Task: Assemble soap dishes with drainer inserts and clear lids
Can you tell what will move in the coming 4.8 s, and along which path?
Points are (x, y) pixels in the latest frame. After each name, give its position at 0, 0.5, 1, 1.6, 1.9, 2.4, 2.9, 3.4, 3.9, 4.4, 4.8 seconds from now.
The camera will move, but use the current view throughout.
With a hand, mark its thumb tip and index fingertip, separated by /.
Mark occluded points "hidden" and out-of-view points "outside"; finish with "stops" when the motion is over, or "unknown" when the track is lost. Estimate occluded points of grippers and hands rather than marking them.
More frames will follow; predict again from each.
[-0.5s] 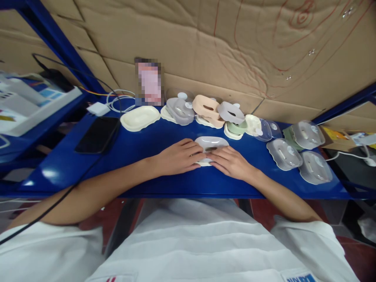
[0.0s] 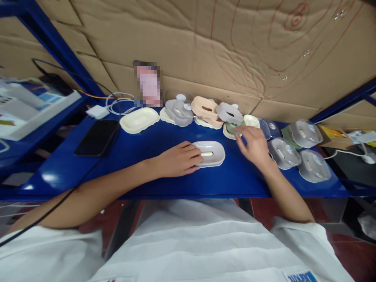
clear plastic lid: (268, 128) (260, 114) (209, 147) (208, 149) (207, 148) (209, 148) (210, 147) (210, 147) (208, 147) stops
clear plastic lid: hidden hidden (271, 129) (271, 129) (271, 129) (269, 127) (268, 128) (267, 128) (264, 131) (261, 138) (260, 147)
left hand: (198, 167)/(198, 163) (199, 166)/(202, 162) (200, 165)/(205, 154) (200, 161)/(205, 155) (199, 161)/(205, 154) (199, 160)/(206, 153) (198, 160)/(206, 154) (198, 160)/(206, 154) (199, 162)/(206, 153) (197, 163)/(207, 149) (197, 162)/(206, 149)
right hand: (236, 138)/(231, 132) (276, 118)/(268, 115) (225, 142)/(220, 131) (216, 162)/(208, 144) (214, 163)/(207, 143) (255, 133)/(263, 124) (251, 135)/(258, 124) (247, 132)/(253, 121) (245, 137)/(245, 131) (252, 134)/(252, 127) (259, 130)/(260, 130)

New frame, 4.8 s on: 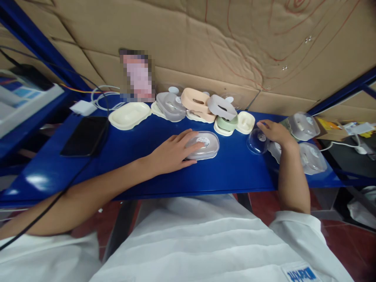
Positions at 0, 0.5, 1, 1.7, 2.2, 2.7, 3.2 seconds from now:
cream soap dish base: (204, 157) (204, 156) (235, 131) hidden hidden hidden hidden
gray drainer insert: (203, 146) (202, 146) (235, 124) (265, 120) stops
clear plastic lid: (203, 143) (202, 143) (235, 120) (265, 118) stops
clear plastic lid: (258, 141) (252, 155) stops
cream soap dish base: (245, 122) (245, 127) (246, 127) (246, 127) (242, 123) (199, 149) (196, 144)
green drainer insert: (226, 123) (226, 123) (226, 123) (226, 123) (226, 123) (231, 121) (213, 132)
cream soap dish base: (224, 131) (224, 131) (224, 131) (224, 131) (224, 131) (224, 133) (225, 152)
left hand: (194, 159)/(203, 145) (193, 160)/(198, 138) (202, 160)/(203, 130) (197, 163)/(202, 156) (198, 162)/(208, 151) (199, 171)/(207, 160) (189, 155)/(195, 155)
right hand: (257, 123)/(257, 123) (248, 123)/(246, 130) (237, 137)/(242, 114) (247, 125)/(246, 124) (242, 125)/(243, 126) (222, 140)/(215, 135) (219, 144)/(213, 137)

